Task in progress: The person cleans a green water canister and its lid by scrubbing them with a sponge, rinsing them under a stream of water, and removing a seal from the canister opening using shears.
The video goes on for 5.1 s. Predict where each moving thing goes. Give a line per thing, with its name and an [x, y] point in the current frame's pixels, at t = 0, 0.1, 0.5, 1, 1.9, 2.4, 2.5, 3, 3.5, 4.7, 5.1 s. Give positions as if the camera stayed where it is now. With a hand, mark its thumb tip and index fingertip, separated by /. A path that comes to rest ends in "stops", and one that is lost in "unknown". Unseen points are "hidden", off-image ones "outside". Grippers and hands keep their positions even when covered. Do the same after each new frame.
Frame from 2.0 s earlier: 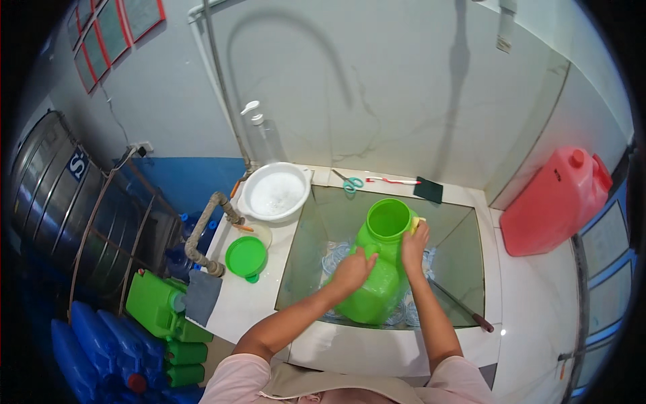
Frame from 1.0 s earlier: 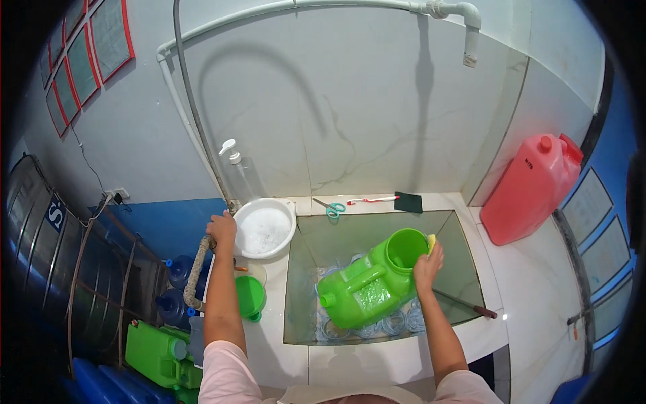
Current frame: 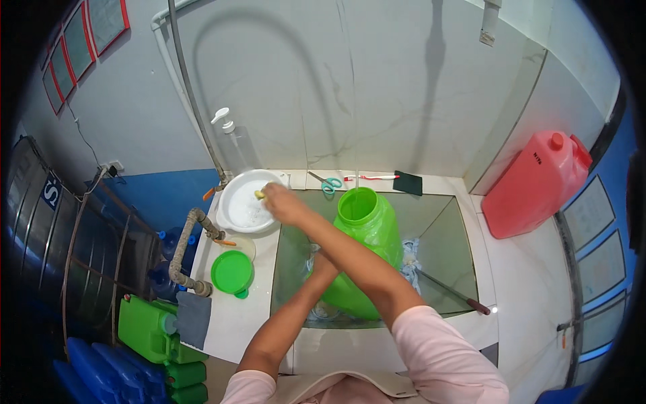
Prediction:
green water canister: [367, 247] [362, 250] [347, 262] [349, 257] [352, 262] [348, 276] [350, 276] [286, 257] [269, 266] [284, 266] [277, 274]
teal-handled scissors: [327, 183] [327, 183] [327, 183] [327, 183] [321, 184] [324, 188] [336, 189] [411, 209] [426, 227] [421, 253] [418, 254]
left hand: [347, 249]/[339, 241] [344, 245]/[334, 240] [327, 245]/[315, 247] [331, 243]/[321, 233] [342, 260]/[334, 249] [329, 285]/[323, 276] [329, 284]/[323, 276] [188, 254]/[188, 250] [178, 261]/[176, 261] [181, 264]/[177, 264] [182, 265]/[177, 265]
right hand: [274, 205]/[271, 195] [282, 201]/[281, 198] [346, 189]/[345, 193] [344, 186]/[341, 191] [328, 187]/[326, 187] [325, 190]/[330, 193] [334, 193]/[340, 196] [415, 220]/[417, 209] [435, 235]/[428, 219] [426, 262]/[429, 250] [423, 261]/[427, 249]

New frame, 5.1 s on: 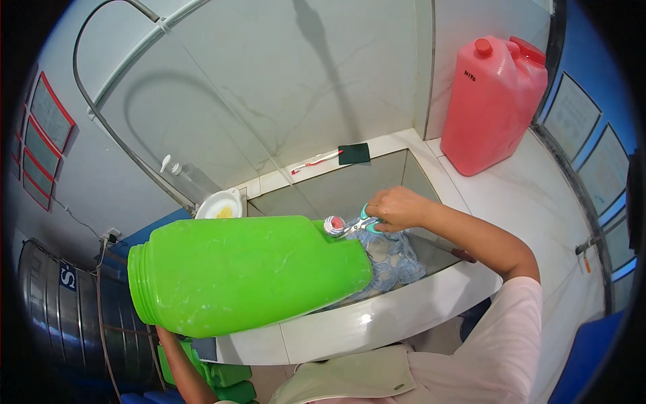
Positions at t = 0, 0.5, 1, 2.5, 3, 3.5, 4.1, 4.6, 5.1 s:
green water canister: [248, 275] [250, 278] [252, 269] [320, 242] [323, 248] [319, 248] [325, 245] stops
teal-handled scissors: [362, 223] [364, 226] [359, 197] [364, 147] [357, 151] stops
left hand: [169, 287]/[167, 289] [169, 291]/[167, 294] [173, 291]/[170, 295] [282, 262]/[276, 259] [300, 251]/[296, 251] [296, 244]/[291, 247] [292, 223]/[287, 222] [194, 227]/[191, 228] [310, 244]/[300, 235]
right hand: [379, 227]/[380, 215] [380, 232]/[381, 218] [360, 213]/[358, 205] [366, 155]/[369, 156] [275, 180]/[276, 187] [281, 179]/[279, 185] [326, 206]/[331, 199] [341, 207]/[349, 203] [333, 201]/[338, 198]

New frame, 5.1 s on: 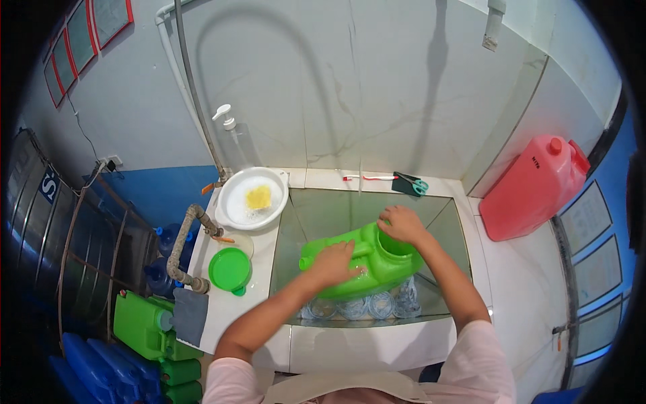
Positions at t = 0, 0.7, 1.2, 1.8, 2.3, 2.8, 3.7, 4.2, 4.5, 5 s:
green water canister: [363, 263] [357, 254] [375, 244] [359, 259] [321, 202] [285, 202] [292, 205] [304, 219] [365, 217] [391, 204]
left hand: [348, 256]/[339, 243] [339, 239]/[327, 235] [371, 218]/[369, 203] [348, 237]/[347, 245] [284, 266]/[299, 268] [207, 298]/[231, 286] [206, 298]/[223, 287] [217, 305]/[233, 297] [216, 233]/[233, 214] [465, 133]/[420, 105]
right hand: [383, 222]/[386, 220] [356, 181]/[354, 184] [358, 174]/[355, 178] [355, 237]/[341, 216] [340, 129]/[333, 103] [333, 98]/[348, 94] [336, 108]/[354, 105] [340, 124]/[350, 116] [418, 195]/[416, 190] [398, 226]/[393, 221]

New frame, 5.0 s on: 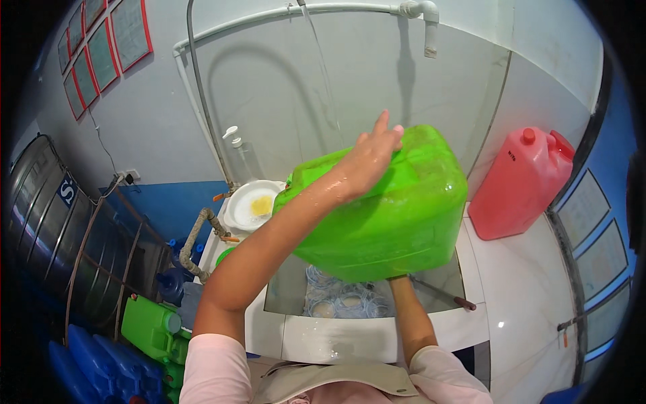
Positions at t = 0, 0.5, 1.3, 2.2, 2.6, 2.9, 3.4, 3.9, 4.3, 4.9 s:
green water canister: [378, 210] [372, 259] [338, 269] [354, 253] [357, 259] [330, 237] [275, 215] [255, 211] [269, 221] [263, 192]
left hand: [393, 127]/[372, 115] [344, 223]/[337, 206] [313, 258]/[302, 260] [353, 223]/[346, 225] [339, 240]/[342, 246] [279, 267]/[290, 275] [208, 286]/[231, 279] [189, 283]/[213, 275] [200, 287]/[223, 282] [196, 276]/[214, 268]
right hand: [385, 230]/[382, 226] [402, 232]/[409, 212] [348, 190]/[344, 195] [341, 184]/[341, 188] [352, 240]/[345, 221] [333, 188]/[329, 169] [310, 120]/[319, 108] [315, 117]/[330, 115] [315, 130]/[331, 127] [318, 111]/[330, 108]

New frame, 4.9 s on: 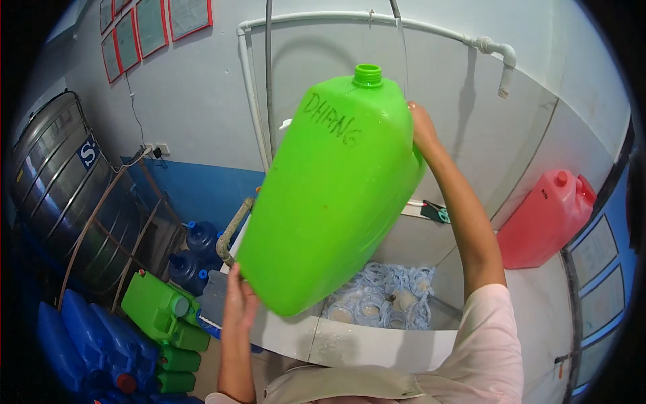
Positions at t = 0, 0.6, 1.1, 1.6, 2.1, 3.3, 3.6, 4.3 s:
green water canister: [325, 192] [410, 227] [454, 228] [413, 267] [414, 284] [399, 286] [403, 291] [401, 299]
small green cap: [276, 280] [276, 280] [276, 280] [276, 280] [276, 275] [353, 245] [356, 277] [353, 284]
left hand: [236, 267]/[255, 261] [390, 195]/[392, 177] [280, 217]/[280, 210] [282, 280]/[262, 270] [285, 278]/[278, 269] [357, 241]/[353, 243] [361, 267]/[353, 276] [356, 271]/[347, 289]
right hand: [387, 122]/[396, 121] [439, 251]/[436, 248] [424, 262]/[421, 258] [478, 259]/[482, 251] [428, 275]/[429, 262] [386, 279]/[392, 263] [392, 285]/[399, 270] [386, 300]/[391, 285]

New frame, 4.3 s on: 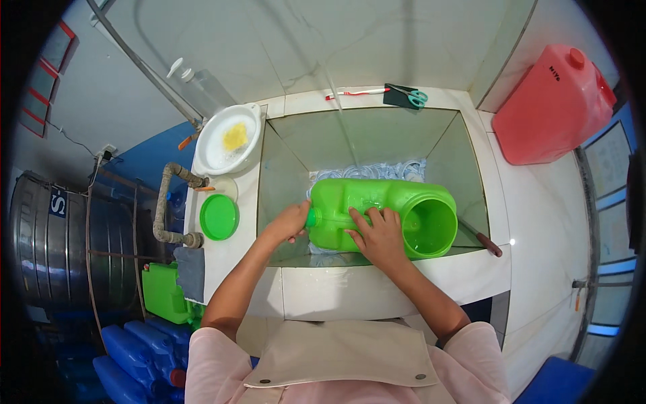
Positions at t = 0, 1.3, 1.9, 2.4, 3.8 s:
green water canister: [381, 217] [404, 221] [392, 220] stops
large green lid: [219, 216] [219, 216] [321, 138] [338, 121] [325, 98]
small green cap: [311, 217] [359, 237] [375, 237] stops
left hand: [310, 200]/[308, 222] [287, 234]/[279, 222] [304, 135]/[311, 133] [333, 108]/[335, 106] [314, 216]/[314, 210]
right hand: [352, 232]/[353, 212] [403, 232]/[411, 226] [327, 75]/[324, 82] [324, 74]/[319, 80] [344, 123]/[334, 116]

